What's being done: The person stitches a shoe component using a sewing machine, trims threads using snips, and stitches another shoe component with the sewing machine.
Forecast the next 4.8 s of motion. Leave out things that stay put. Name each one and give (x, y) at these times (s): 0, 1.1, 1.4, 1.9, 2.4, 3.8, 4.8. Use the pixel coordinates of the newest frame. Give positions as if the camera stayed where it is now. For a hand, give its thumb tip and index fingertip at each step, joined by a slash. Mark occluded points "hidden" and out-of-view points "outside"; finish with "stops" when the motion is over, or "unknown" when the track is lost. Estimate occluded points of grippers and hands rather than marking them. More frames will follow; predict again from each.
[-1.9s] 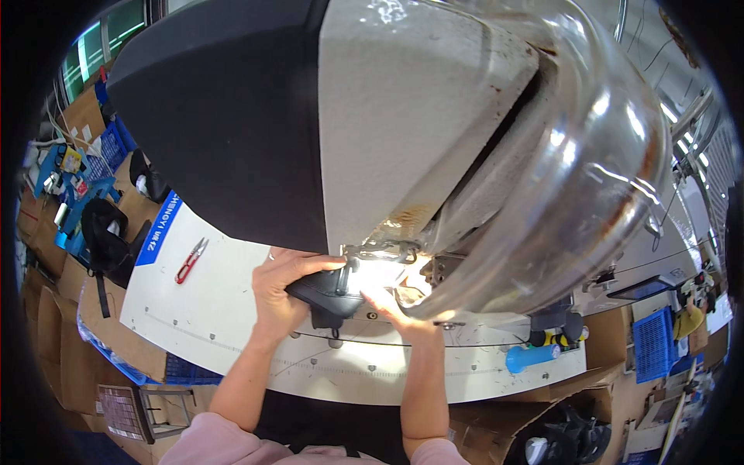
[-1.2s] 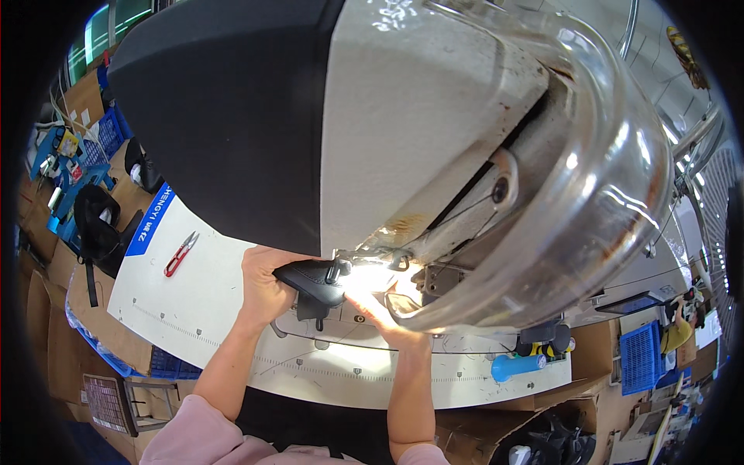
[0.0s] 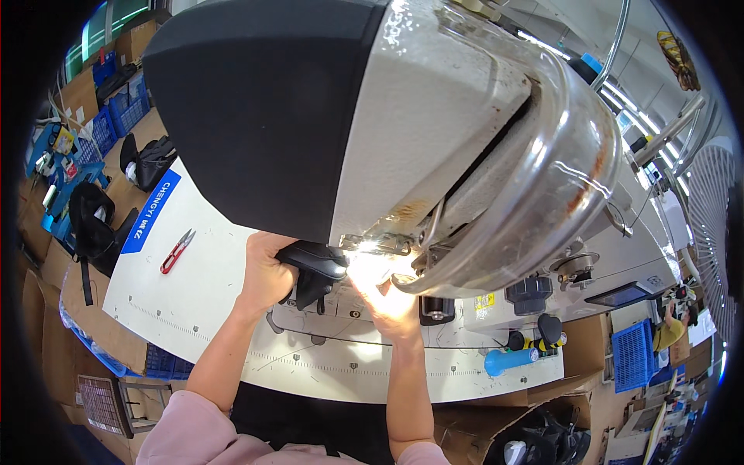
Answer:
black boot upper with strap: (314, 267) (209, 252) (252, 397) (321, 346) (309, 336) (308, 317) (313, 318)
left hand: (291, 263)/(315, 233) (153, 216)/(144, 168) (216, 363)/(213, 315) (326, 265)/(332, 257) (318, 261)/(315, 257) (323, 216)/(317, 205) (319, 218)/(308, 194)
right hand: (351, 282)/(356, 268) (230, 320)/(233, 304) (255, 365)/(268, 351) (363, 305)/(356, 308) (356, 307)/(349, 309) (356, 290)/(354, 295) (360, 294)/(357, 295)

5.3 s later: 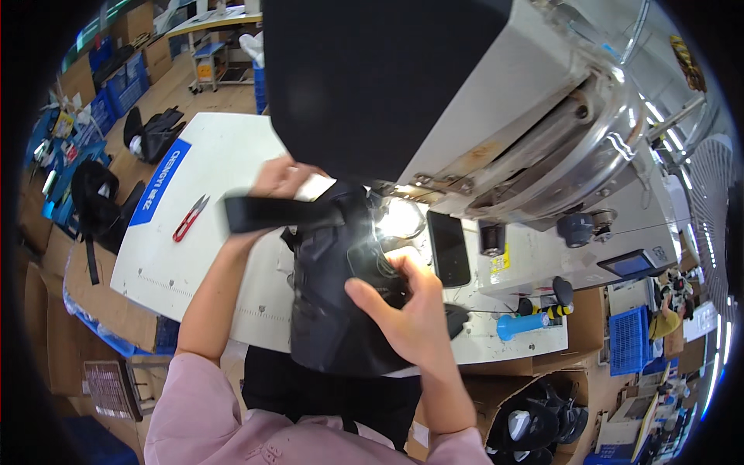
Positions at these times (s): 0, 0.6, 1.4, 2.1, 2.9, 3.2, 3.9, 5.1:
black boot upper with strap: (343, 291) (374, 326) (373, 329) (372, 331) (360, 332) (364, 327) (345, 334) (567, 427)
red thread snips: (189, 219) (205, 312) (254, 356) (230, 350) (270, 265) (264, 263) (265, 253) (216, 222)
left hand: (306, 176)/(307, 163) (196, 308)/(206, 302) (261, 364)/(247, 356) (241, 359)/(230, 351) (282, 272)/(277, 257) (273, 267)/(267, 254) (274, 259)/(269, 248) (214, 243)/(213, 215)
right hand: (358, 286)/(375, 272) (316, 371)/(319, 369) (319, 373)/(318, 373) (319, 375)/(319, 372) (335, 397)/(333, 392) (335, 400)/(328, 387) (366, 398)/(386, 382) (603, 452)/(614, 456)

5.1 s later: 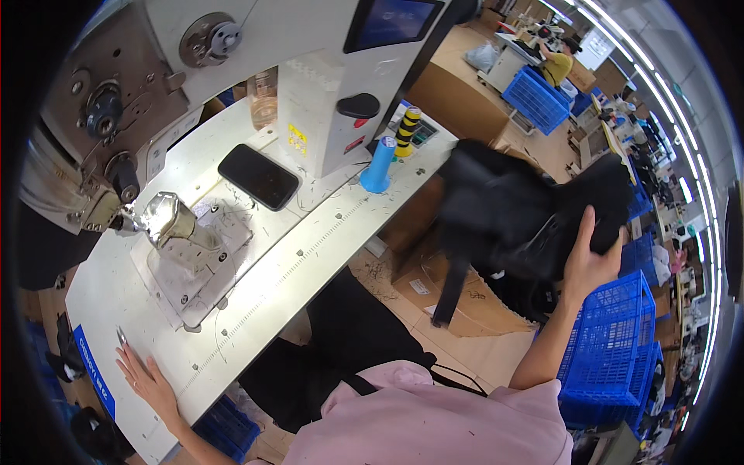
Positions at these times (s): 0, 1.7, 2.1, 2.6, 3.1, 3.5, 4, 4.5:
black boot upper with strap: hidden (96, 434) (157, 360) (181, 306) (170, 308) (171, 307) (168, 304) (182, 293)
right hand: (589, 210)/(607, 206) (125, 395)/(95, 386) (186, 322)/(187, 305) (198, 257)/(192, 248) (187, 260)/(185, 251) (188, 258)/(185, 249) (189, 254)/(195, 255) (202, 240)/(222, 241)

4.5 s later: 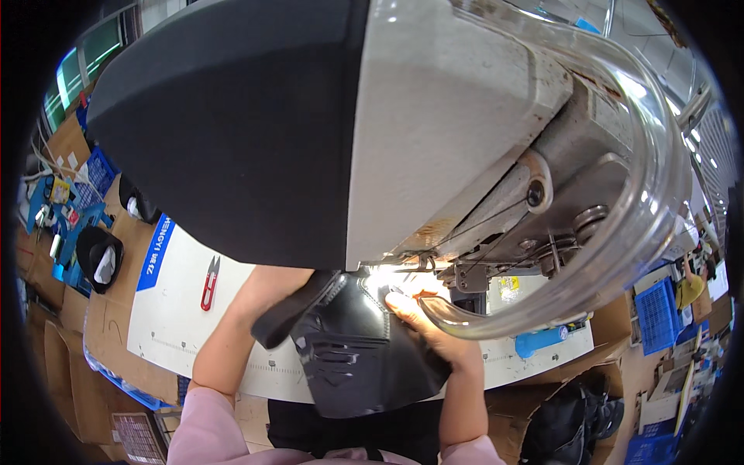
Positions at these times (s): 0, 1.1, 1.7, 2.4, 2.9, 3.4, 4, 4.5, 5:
black boot upper with strap: (355, 343) (341, 330) (325, 326) (321, 324) (322, 319) (183, 177) (229, 225) (215, 250) (215, 250)
left hand: (327, 250)/(334, 244) (239, 362)/(247, 326) (320, 335)/(271, 274) (301, 311)/(283, 267) (301, 305)/(290, 267) (200, 242)/(186, 225) (271, 297)/(256, 271) (368, 267)/(351, 227) (267, 324)/(261, 322)
right hand: (392, 303)/(400, 311) (378, 295)/(390, 308) (368, 317)/(381, 307) (361, 321)/(382, 298) (362, 314)/(382, 288) (392, 317)/(394, 306) (383, 282)/(392, 283) (438, 330)/(437, 333) (476, 418)/(473, 421)

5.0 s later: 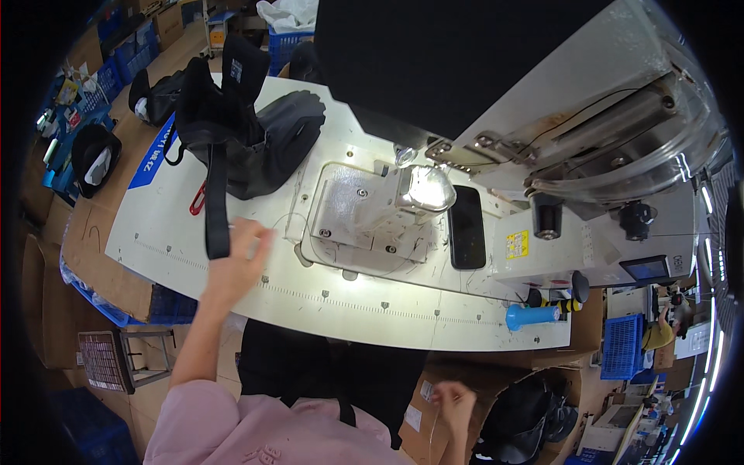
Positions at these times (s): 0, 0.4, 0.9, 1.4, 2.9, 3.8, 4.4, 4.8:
red thread snips: (199, 198) (243, 221) (338, 267) (365, 271) (373, 203) (382, 251) (386, 213) (402, 212)
left hand: (267, 236)/(261, 232) (202, 234)/(200, 213) (325, 262)/(337, 263) (404, 294)/(409, 248) (362, 185)/(398, 152) (374, 210)/(416, 194) (370, 203)/(401, 179) (396, 202)/(405, 184)
right hand: (450, 383)/(446, 385) (442, 228)/(458, 207) (365, 305)/(373, 292) (404, 339)/(418, 317) (472, 255)/(476, 238) (423, 221)/(435, 209) (495, 293)/(491, 300) outside

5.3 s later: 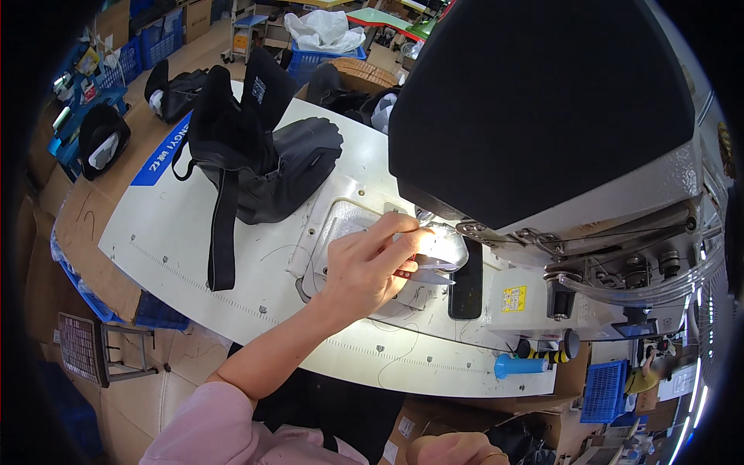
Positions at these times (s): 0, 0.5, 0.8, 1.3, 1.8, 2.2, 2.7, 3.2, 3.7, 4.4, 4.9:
black boot upper with strap: (258, 153) (258, 153) (258, 153) (258, 153) (258, 153) (258, 153) (258, 153) (258, 153) (257, 156) (382, 325) (372, 313)
red thread snips: (416, 269) (418, 268) (419, 270) (439, 274) (409, 269) (378, 228) (298, 263) (248, 286) (222, 268) (178, 234) (178, 234)
left hand: (393, 251)/(423, 236) (419, 254)/(423, 240) (421, 257)/(426, 242) (425, 255)/(431, 241) (413, 246)/(428, 228) (410, 207)/(397, 190) (406, 270)/(392, 278) (255, 288)/(246, 278) (249, 171)/(241, 140) (409, 215)/(407, 215) (390, 202)/(394, 195)
right hand: outside outside outside (496, 431)/(496, 418) (454, 264)/(457, 253) (443, 256)/(449, 253) (429, 291)/(439, 297) (430, 299)/(430, 298) (281, 204)/(287, 176) (421, 292)/(419, 271) (414, 280)/(418, 269)

